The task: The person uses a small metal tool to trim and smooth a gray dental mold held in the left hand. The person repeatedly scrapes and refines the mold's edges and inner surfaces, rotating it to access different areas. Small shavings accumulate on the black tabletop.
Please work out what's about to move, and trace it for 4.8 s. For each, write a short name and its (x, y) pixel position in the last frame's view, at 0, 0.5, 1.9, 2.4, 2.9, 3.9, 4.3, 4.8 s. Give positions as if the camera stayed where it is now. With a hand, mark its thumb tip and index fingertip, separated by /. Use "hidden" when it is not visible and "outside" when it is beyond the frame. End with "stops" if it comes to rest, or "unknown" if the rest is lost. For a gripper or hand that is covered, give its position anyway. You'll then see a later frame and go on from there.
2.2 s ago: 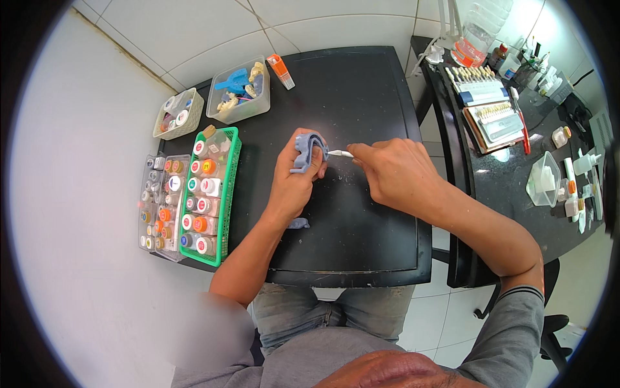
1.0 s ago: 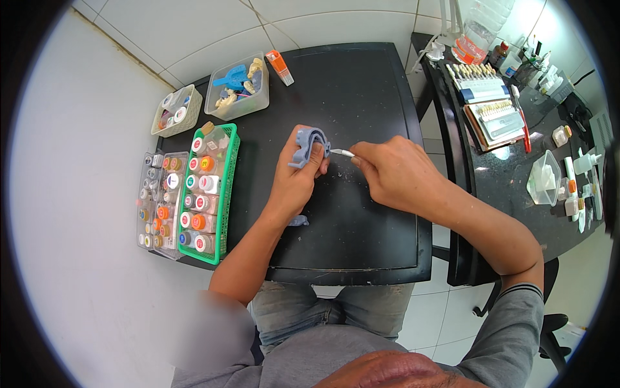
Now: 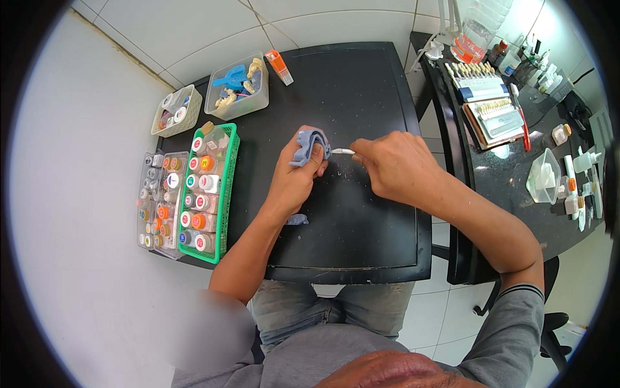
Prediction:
gray arch-shaped dental mold: (309, 144) (314, 146) (277, 114) (261, 58) (253, 81) (250, 108) (258, 111) (258, 122)
small metal scalpel with white collar: (352, 152) (354, 155) (329, 123) (296, 54) (288, 81) (296, 111) stops
left hand: (322, 141)/(325, 146) (326, 145)/(327, 151) (274, 116)/(295, 126) (243, 61)/(272, 72) (249, 81)/(269, 87) (251, 109)/(272, 102) (257, 114)/(271, 101) (259, 118)/(270, 113)
right hand: (363, 160)/(366, 158) (367, 163)/(368, 160) (331, 128)/(336, 134) (294, 54)/(302, 64) (287, 82)/(294, 88) (296, 114)/(305, 120) stops

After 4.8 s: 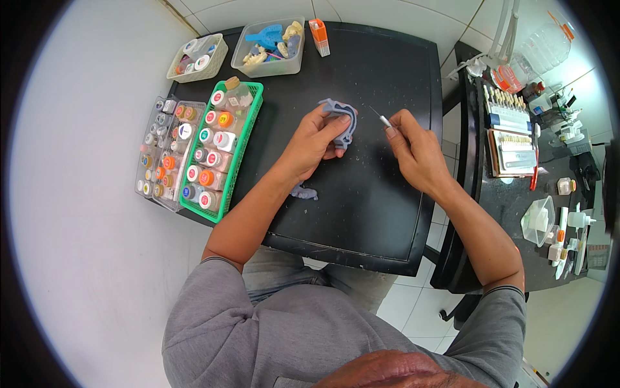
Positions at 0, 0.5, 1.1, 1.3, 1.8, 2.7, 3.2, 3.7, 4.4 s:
gray arch-shaped dental mold: (342, 119) (343, 120) (350, 124) (350, 125) (345, 127) (350, 129) (358, 129) (359, 132) (364, 131)
small metal scalpel with white collar: (388, 124) (380, 134) (381, 136) (378, 140) (370, 141) (376, 148) (383, 149) (385, 152) (398, 142)
left hand: (348, 117)/(354, 112) (345, 120)/(356, 115) (352, 123)/(363, 119) (350, 124)/(362, 122) (344, 122)/(358, 121) (351, 123)/(362, 120) (358, 124)/(368, 119) (363, 128)/(371, 119) (368, 123)/(377, 119)
right hand: (390, 131)/(392, 130) (385, 139)/(380, 130) (390, 145)/(381, 131) (389, 147)/(379, 134) (381, 148)/(374, 138) (381, 153)/(377, 144) (387, 154)/(384, 146) (389, 157)/(385, 150) (403, 151)/(400, 141)

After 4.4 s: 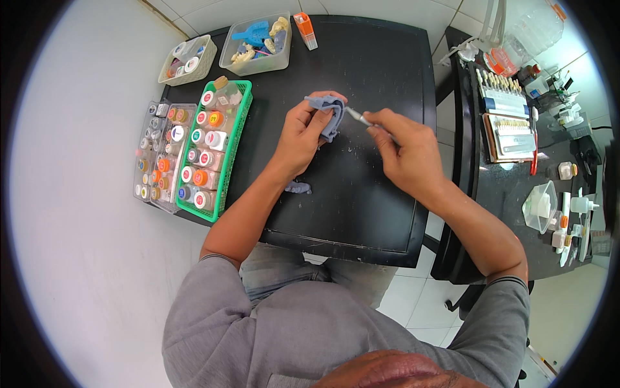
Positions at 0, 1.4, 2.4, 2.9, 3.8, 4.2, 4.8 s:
gray arch-shaped dental mold: (330, 113) (326, 115) (321, 118) (327, 121) (324, 123) stops
small metal scalpel with white collar: (367, 122) (355, 131) (356, 131) (354, 138) (353, 136) (347, 141) (345, 143)
left hand: (333, 105)/(344, 100) (327, 109)/(339, 101) (324, 114)/(335, 105) (329, 115)/(340, 107) (325, 120)/(336, 111) stops
right hand: (373, 132)/(370, 120) (358, 137)/(355, 127) (360, 140)/(357, 131) (357, 145)/(354, 136) (357, 144)/(354, 135) (352, 147)/(348, 139) (350, 149)/(345, 140)

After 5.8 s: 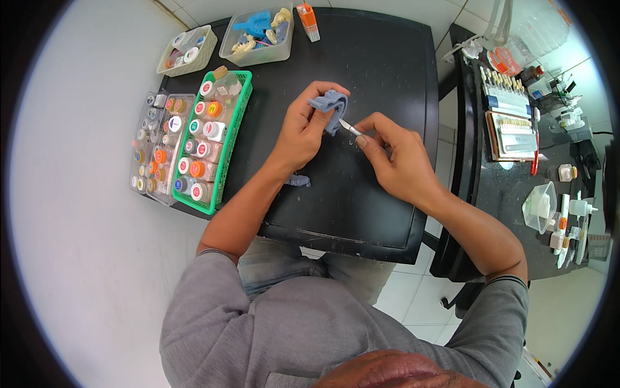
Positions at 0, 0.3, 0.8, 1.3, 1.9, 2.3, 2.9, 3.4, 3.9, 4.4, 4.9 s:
gray arch-shaped dental mold: (332, 108) (325, 93) (344, 126) (367, 165) (309, 117) (307, 113) (308, 110) (311, 113) (340, 132) (352, 137) (350, 138)
small metal scalpel with white collar: (360, 136) (387, 106) (393, 142) (414, 145) (407, 145) (389, 151) (393, 148) (388, 147) (386, 159) stops
left hand: (336, 101)/(344, 94) (329, 84)/(340, 80) (341, 129)/(335, 121) (363, 167)/(357, 159) (303, 112)/(310, 103) (314, 116)/(314, 99) (306, 106)/(318, 95) (286, 101)/(319, 98) (328, 116)/(345, 117) (344, 122)/(357, 124) (343, 122)/(354, 125)
right hand: (366, 138)/(364, 131) (393, 113)/(390, 106) (402, 147)/(395, 141) (420, 149)/(417, 141) (417, 151)/(416, 141) (399, 156)/(402, 156) (399, 154)/(404, 147) (393, 152)/(402, 146) (391, 163)/(398, 153) stops

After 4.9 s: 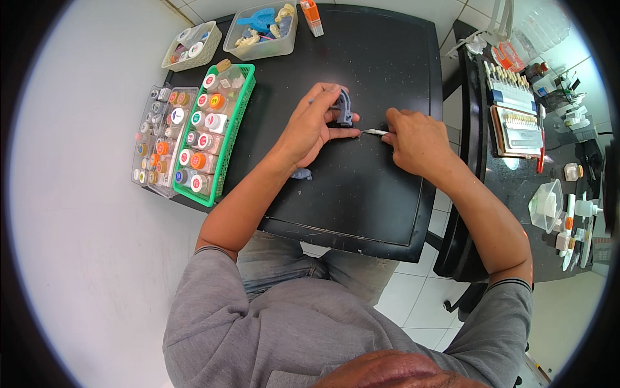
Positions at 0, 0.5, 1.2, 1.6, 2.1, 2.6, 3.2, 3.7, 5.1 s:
gray arch-shaped dental mold: (342, 105) (345, 105) (346, 105) (319, 86) (309, 81) (306, 59) (350, 24) (382, 52) (343, 30)
small metal scalpel with white collar: (384, 133) (384, 132) (389, 127) (386, 110) (375, 96) (386, 74) (417, 33) (417, 56) (396, 50)
left hand: (333, 86)/(347, 93) (334, 88)/(349, 94) (337, 89)/(350, 95) (334, 84)/(334, 78) (343, 94)/(330, 70) (315, 50)/(325, 51) (326, 5)/(363, 15) (382, 47)/(387, 45) (331, 24)/(353, 19)
right hand: (390, 137)/(396, 128) (389, 137)/(396, 127) (396, 133)/(401, 121) (392, 115)/(398, 105) (378, 102)/(387, 92) (389, 80)/(399, 75) (392, 36)/(397, 32) (394, 60)/(404, 59) (399, 58)/(390, 39)

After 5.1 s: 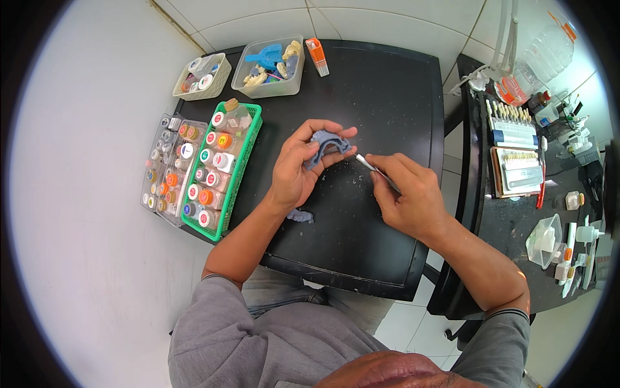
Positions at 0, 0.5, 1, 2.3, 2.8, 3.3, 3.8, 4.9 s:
gray arch-shaped dental mold: (327, 146) (338, 152) (340, 154) (347, 160) (349, 159) (346, 150) (346, 164) (347, 157)
small metal scalpel with white collar: (374, 170) (377, 171) (380, 176) (384, 178) (386, 176) (396, 172) (398, 155) (395, 181)
left hand: (315, 143)/(338, 129) (328, 150)/(347, 136) (326, 150)/(349, 137) (336, 156)/(356, 143) (338, 155)/(361, 144) (346, 158)/(347, 127) (351, 172)/(356, 138) (335, 146)/(359, 139)
right hand: (377, 176)/(369, 159) (380, 181)/(372, 162) (385, 183)/(381, 171) (389, 185)/(386, 175) (392, 185)/(388, 174) (399, 176)/(398, 167) (400, 161)/(400, 154) (395, 185)/(398, 176)

